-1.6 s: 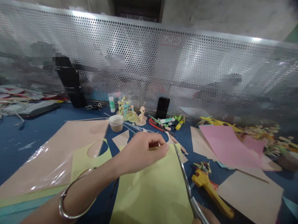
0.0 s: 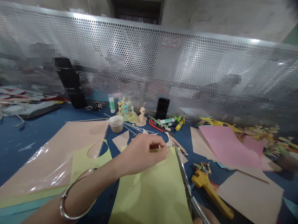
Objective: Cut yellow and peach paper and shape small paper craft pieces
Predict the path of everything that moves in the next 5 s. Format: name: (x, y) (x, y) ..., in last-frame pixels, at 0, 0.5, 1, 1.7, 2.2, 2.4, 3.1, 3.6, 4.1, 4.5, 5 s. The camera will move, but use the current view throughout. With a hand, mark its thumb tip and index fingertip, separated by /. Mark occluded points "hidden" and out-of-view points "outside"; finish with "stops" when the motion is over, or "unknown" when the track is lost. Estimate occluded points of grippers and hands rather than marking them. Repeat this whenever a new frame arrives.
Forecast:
large yellow paper sheet: (151, 192) (151, 191) (129, 183) (119, 153) (132, 144) stops
metal scissors: hidden hidden hidden outside outside outside outside (153, 186) (158, 187) stops
narrow yellow paper strip: hidden hidden outside outside outside outside outside (185, 161) (204, 195) (205, 204) (206, 204)
left hand: (165, 149)/(160, 158) (165, 150)/(160, 159) (138, 128)/(133, 137) (148, 123)/(144, 122) (156, 126)/(157, 121) (155, 184)/(157, 173) (150, 197)/(151, 196) (158, 149)/(157, 150) (163, 170)/(166, 167) (172, 194)/(173, 188) (182, 199)/(178, 205)

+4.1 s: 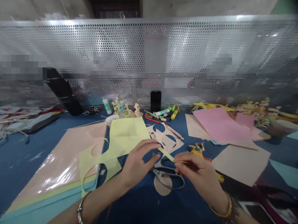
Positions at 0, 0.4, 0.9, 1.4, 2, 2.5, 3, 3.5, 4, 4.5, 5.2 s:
narrow yellow paper strip: (168, 155) (170, 162) (174, 163) (173, 167) (176, 164) (172, 165) (169, 167) (171, 176) (172, 180) (171, 179) (170, 177)
left hand: (157, 154)/(159, 151) (166, 171)/(166, 167) (174, 173)/(171, 179) (170, 169)/(172, 169) (174, 177)/(178, 167) (169, 166)/(171, 179) (169, 166)/(168, 169) (171, 167)/(171, 172) (171, 169)/(171, 174) (172, 173)/(168, 171) (170, 172)/(169, 171)
right hand: (176, 163)/(175, 165) (177, 171)/(176, 174) (184, 165)/(178, 162) (174, 173)/(177, 181) (175, 170)/(173, 179) (178, 168)/(180, 175) (178, 169)/(176, 171) (176, 172)/(176, 175) (175, 174)/(175, 175) (174, 174)/(173, 174) (177, 172)/(171, 171)

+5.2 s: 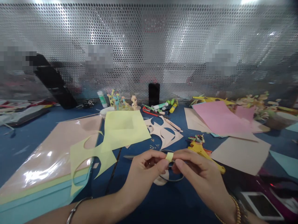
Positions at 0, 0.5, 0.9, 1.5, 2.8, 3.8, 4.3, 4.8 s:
narrow yellow paper strip: (169, 157) (169, 158) (169, 158) (170, 159) (170, 161) (170, 164) stops
left hand: (169, 162)/(167, 161) (169, 160)/(166, 159) (170, 163)/(166, 161) (170, 163)/(167, 158) (172, 165)/(171, 162) (171, 162)/(170, 167) (170, 162)/(169, 165) (169, 161)/(168, 164)
right hand: (176, 161)/(170, 161) (174, 162)/(172, 160) (173, 164)/(172, 162) (175, 160)/(174, 166) (173, 158)/(175, 167) (172, 157)/(175, 167) (172, 159)/(175, 168) (172, 161)/(175, 170)

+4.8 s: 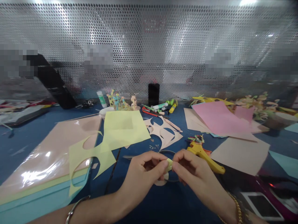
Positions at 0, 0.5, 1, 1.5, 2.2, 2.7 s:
right hand: (171, 161)/(175, 170) (172, 158)/(175, 168) (171, 160)/(174, 166) (171, 161)/(173, 168) (174, 155)/(176, 164) (174, 154)/(176, 165)

